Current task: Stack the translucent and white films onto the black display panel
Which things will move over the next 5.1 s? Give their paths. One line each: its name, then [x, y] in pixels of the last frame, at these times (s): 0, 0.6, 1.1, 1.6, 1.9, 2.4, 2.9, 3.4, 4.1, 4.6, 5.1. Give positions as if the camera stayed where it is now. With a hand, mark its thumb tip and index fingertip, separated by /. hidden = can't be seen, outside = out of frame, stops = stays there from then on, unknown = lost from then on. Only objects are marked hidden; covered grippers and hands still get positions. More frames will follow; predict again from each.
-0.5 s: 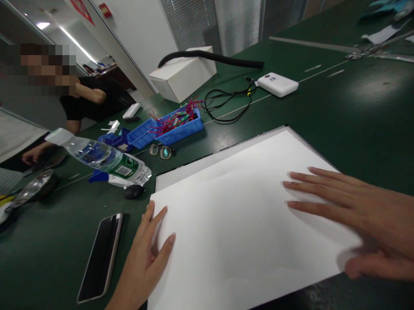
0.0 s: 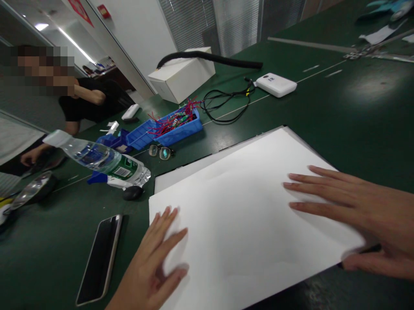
white film sheet: [245, 211] [242, 207] [243, 202] [244, 200] [244, 200] [245, 199] [245, 200] [245, 200] [243, 199] [237, 200] [233, 202]
left hand: [182, 261]/[187, 230] outside/[207, 252] [181, 285]/[197, 250] [182, 281]/[189, 241] [187, 286]/[181, 223] [187, 279]/[183, 225] [187, 278]/[185, 225] [187, 278]/[185, 226] [186, 276]/[185, 227] stops

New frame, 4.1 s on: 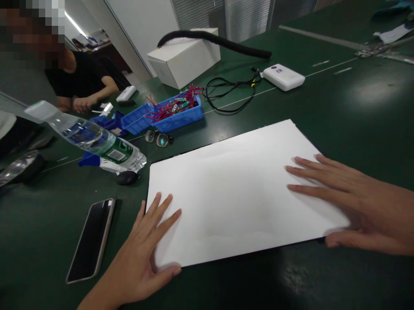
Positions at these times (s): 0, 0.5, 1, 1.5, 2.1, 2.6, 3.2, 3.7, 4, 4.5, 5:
white film sheet: [241, 189] [235, 191] [230, 192] [229, 191] [229, 190] [229, 191] [228, 191] [229, 191] [229, 191] [230, 195] [232, 195]
left hand: [179, 259]/[181, 214] [177, 258]/[180, 214] [177, 260]/[177, 214] [177, 262]/[178, 215] [177, 262]/[179, 215] [177, 262]/[178, 215] [177, 263]/[178, 215] [177, 262]/[178, 215] [177, 263]/[178, 215] [174, 283]/[179, 221] [150, 227]/[144, 195]
right hand: [326, 234]/[294, 189] [325, 235]/[289, 191] [324, 237]/[287, 194] [323, 236]/[287, 193] [322, 235]/[287, 192] [321, 234]/[287, 193] [321, 234]/[286, 193] [322, 234]/[287, 192] [321, 234]/[286, 193] [325, 214]/[297, 177] [318, 182]/[319, 148]

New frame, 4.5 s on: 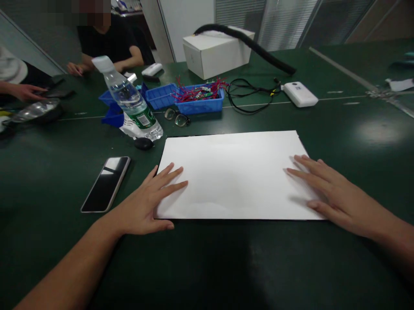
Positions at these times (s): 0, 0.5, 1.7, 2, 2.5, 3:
white film sheet: [235, 172] [235, 172] [245, 172] [242, 176] [249, 175] [266, 210]
left hand: [177, 224]/[189, 183] [166, 180]/[161, 158] [177, 188]/[172, 162] [159, 174]/[159, 153] [165, 187]/[173, 173] [172, 198]/[184, 189]
right hand: [303, 201]/[290, 171] [305, 177]/[313, 155] [329, 169]/[320, 151] [325, 175]/[315, 163] [333, 177]/[326, 166] [408, 164]/[386, 154]

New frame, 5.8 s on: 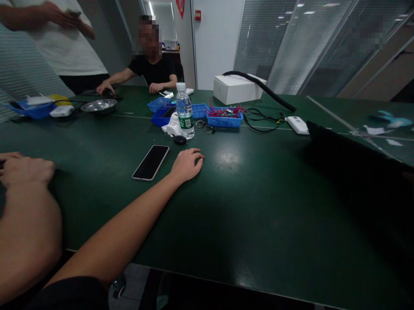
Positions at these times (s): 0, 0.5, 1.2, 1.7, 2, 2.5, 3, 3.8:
white film sheet: hidden [379, 167] [358, 156] [350, 153] [346, 152] [347, 153] [320, 164] [265, 164]
black display panel: hidden [300, 175] [257, 168] stops
left hand: [202, 159]/[204, 159] [200, 155]/[203, 158] [208, 169]/[213, 161] stops

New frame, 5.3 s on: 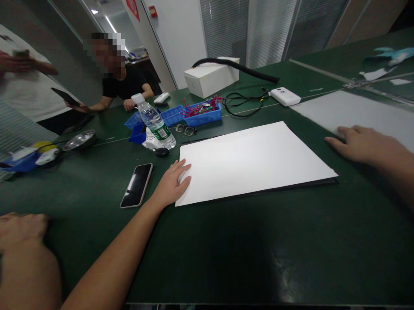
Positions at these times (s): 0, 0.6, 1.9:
right hand: [324, 137]/[337, 130] [332, 137]/[333, 137] unknown

